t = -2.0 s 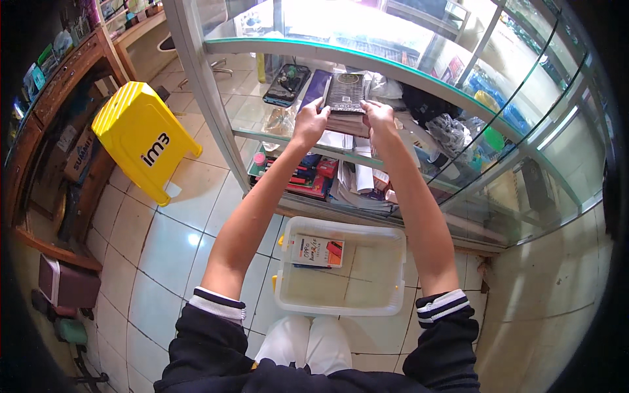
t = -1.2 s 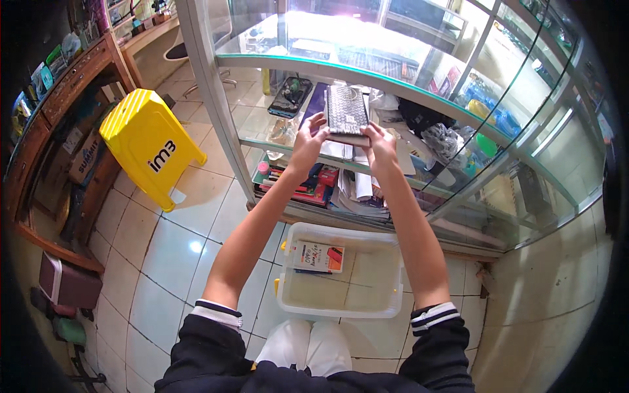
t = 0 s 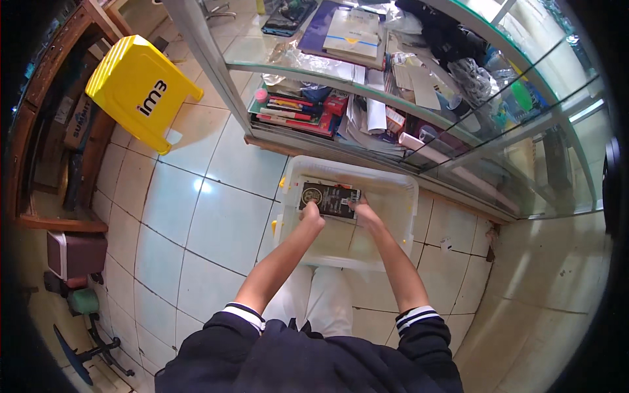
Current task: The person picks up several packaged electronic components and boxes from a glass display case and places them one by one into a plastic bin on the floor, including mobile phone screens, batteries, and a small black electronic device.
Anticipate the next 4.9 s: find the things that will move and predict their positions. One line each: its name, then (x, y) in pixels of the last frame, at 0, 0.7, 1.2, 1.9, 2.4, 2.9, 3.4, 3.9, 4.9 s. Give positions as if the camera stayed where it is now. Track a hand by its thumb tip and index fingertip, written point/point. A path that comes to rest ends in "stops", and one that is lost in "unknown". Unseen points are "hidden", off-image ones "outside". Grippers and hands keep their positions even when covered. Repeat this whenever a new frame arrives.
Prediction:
stack of white screen protector packages: (353, 32) (353, 32) (353, 32) (360, 35) (352, 94) (336, 201) (325, 196) stops
purple and red notebooks: (324, 33) (324, 33) (324, 33) (324, 33) (324, 33) (324, 33) (324, 33) (324, 33) (345, 36)
left hand: (312, 200)/(315, 197) (312, 182)/(317, 183) (318, 40)/(295, 26) (351, 61)/(345, 48) (320, 88)/(319, 84) (329, 210)/(320, 203) (323, 202)/(299, 213) (329, 192)/(328, 190) (326, 45)/(308, 45)
right hand: (346, 201)/(346, 195) (343, 193)/(350, 186) (391, 57)/(386, 48) (377, 50)/(378, 49) (401, 110)/(396, 94) (362, 221)/(367, 214) (347, 203)/(351, 193) (352, 202)/(365, 192) (379, 58)/(374, 60)

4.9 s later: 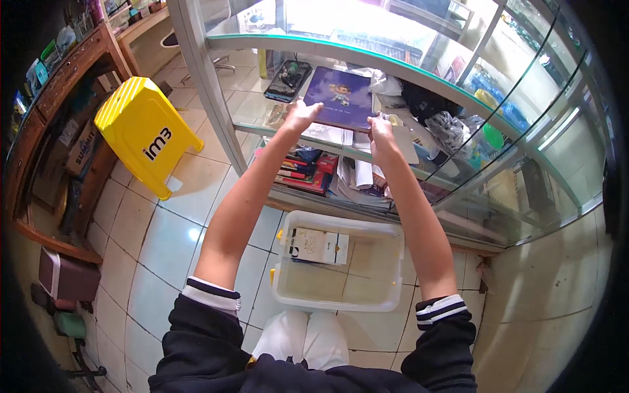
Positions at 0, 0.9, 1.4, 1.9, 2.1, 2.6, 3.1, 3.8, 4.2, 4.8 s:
purple and red notebooks: (338, 98) (350, 174) (349, 252) (331, 273) (325, 279) (322, 289) stops
left hand: (321, 107)/(305, 106) (318, 228)/(307, 196) (303, 246)/(301, 222) (299, 270)/(299, 261) (298, 274)/(302, 266) (297, 281)/(302, 274) (297, 284)/(301, 279) (258, 107)/(253, 91) (274, 93)/(264, 84) (276, 94)/(276, 96)
right hand: (367, 118)/(364, 119) (399, 208)/(398, 194) (393, 257)/(395, 238) (361, 279)/(357, 268) (354, 283)/(351, 275) (346, 295)/(343, 285) (339, 294)/(338, 289) (333, 104)/(332, 88) (309, 92)/(308, 91) (306, 91)/(307, 87)

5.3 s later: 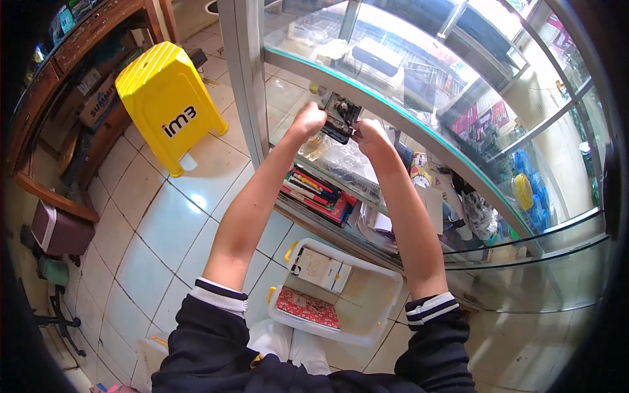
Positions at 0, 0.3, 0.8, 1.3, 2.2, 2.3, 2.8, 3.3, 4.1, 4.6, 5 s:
disassembled phones with small parts: (340, 117) (341, 118) (342, 129) (345, 170) (339, 291) (335, 285) (322, 264) stops
left hand: (324, 113)/(322, 115) (330, 122)/(329, 124) (327, 139)/(330, 138) (326, 183)/(330, 178) (320, 267)/(322, 260) (316, 269)/(317, 262) (305, 259)/(303, 256) (300, 259)/(295, 257) (301, 252)/(298, 257) (269, 260)/(268, 248) (295, 169)/(285, 137)
right hand: (354, 120)/(353, 118) (354, 126)/(354, 124) (358, 141)/(356, 134) (361, 185)/(363, 171) (367, 301)/(368, 288) (367, 297)/(366, 286) (348, 266)/(351, 261) (341, 270)/(352, 262) (345, 268)/(352, 262) (365, 277)/(367, 269) (363, 170)/(373, 147)

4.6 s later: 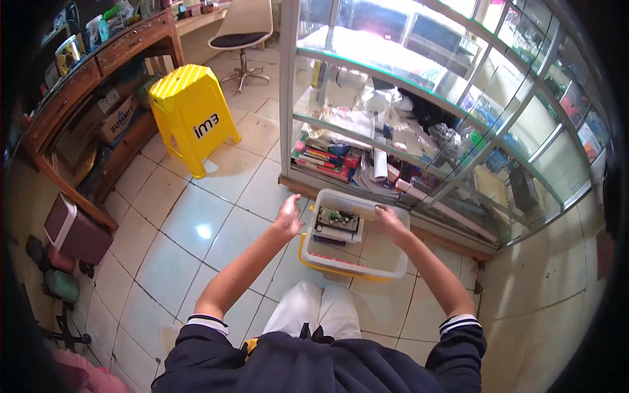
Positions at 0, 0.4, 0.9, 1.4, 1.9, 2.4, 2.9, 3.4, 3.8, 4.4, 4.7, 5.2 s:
clear plastic pack with yellow contents: (318, 74) (318, 74) (313, 78) (331, 87) (359, 126) (365, 205) (332, 245) (325, 252) stops
left hand: (299, 194)/(294, 198) (314, 110)/(304, 98) (313, 83)/(303, 74) (323, 100)/(324, 87) (340, 134)/(327, 118) (357, 212)/(354, 185) (322, 251)/(329, 235) (313, 251)/(318, 244) (326, 209)/(327, 192) (329, 107)/(320, 99) (341, 91)/(325, 83) (336, 82)/(324, 70)
right hand: (375, 207)/(375, 208) (353, 112)/(356, 103) (322, 80)/(326, 72) (326, 86)/(337, 84) (367, 138)/(370, 131) (375, 225)/(380, 194) (335, 255)/(338, 237) (331, 259)/(332, 245) (359, 224)/(356, 210) (371, 115)/(377, 106) (365, 98)/(373, 93) (361, 86)/(364, 80)

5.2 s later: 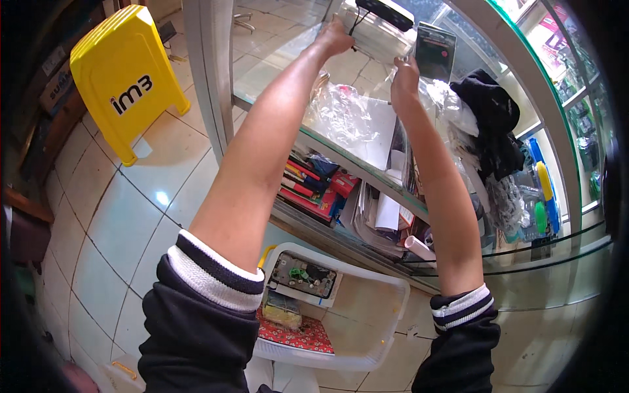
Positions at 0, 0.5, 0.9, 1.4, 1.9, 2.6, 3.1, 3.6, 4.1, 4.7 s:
black electronic device with clear plastic box: (378, 27) (377, 30) (380, 52) (391, 86) (400, 93) (420, 347) (373, 312) (362, 316) (354, 308) (348, 303)
left hand: (351, 42)/(334, 20) (350, 53)/(329, 25) (367, 76)/(316, 50) (356, 94)/(306, 82) (368, 50)/(343, 42) (384, 346)/(382, 284) (356, 290)/(363, 271) (371, 301)/(378, 288) (360, 297)/(367, 285) (349, 303)/(343, 279)
right hand: (395, 60)/(400, 52) (399, 65)/(400, 57) (420, 81)/(415, 89) (441, 122)/(428, 131) (451, 94)/(437, 90) (447, 359)/(459, 313) (374, 329)/(409, 326) (357, 329)/(373, 334) (351, 317)/(357, 329) (342, 312)/(343, 313)

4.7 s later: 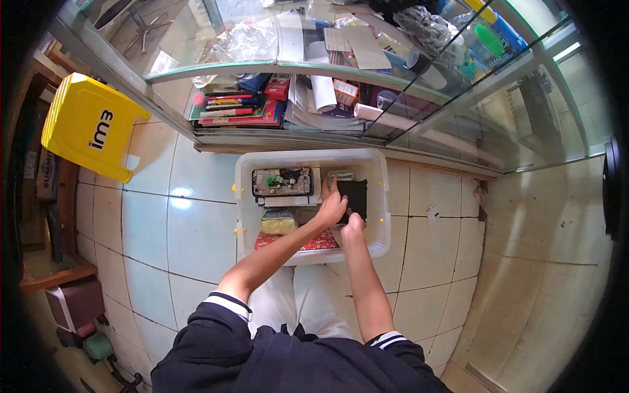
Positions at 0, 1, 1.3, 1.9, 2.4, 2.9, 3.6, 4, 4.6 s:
small dark package with round print: outside outside outside outside (266, 37) (304, 195) (354, 188) stops
left hand: (346, 197)/(331, 176) (241, 204)/(227, 164) (250, 52)/(215, 22) (288, 9)/outside (260, 55)/(238, 41) (290, 229)/(274, 197) (350, 212)/(337, 188) (276, 133)/(261, 92) (254, 12)/outside
right hand: (350, 211)/(354, 213) (388, 197)/(397, 172) (310, 39)/(335, 12) (297, 20)/(307, 2) (292, 47)/(307, 37) (322, 194)/(334, 180) (361, 200)/(371, 183) (362, 138)/(381, 101) (294, 7)/outside

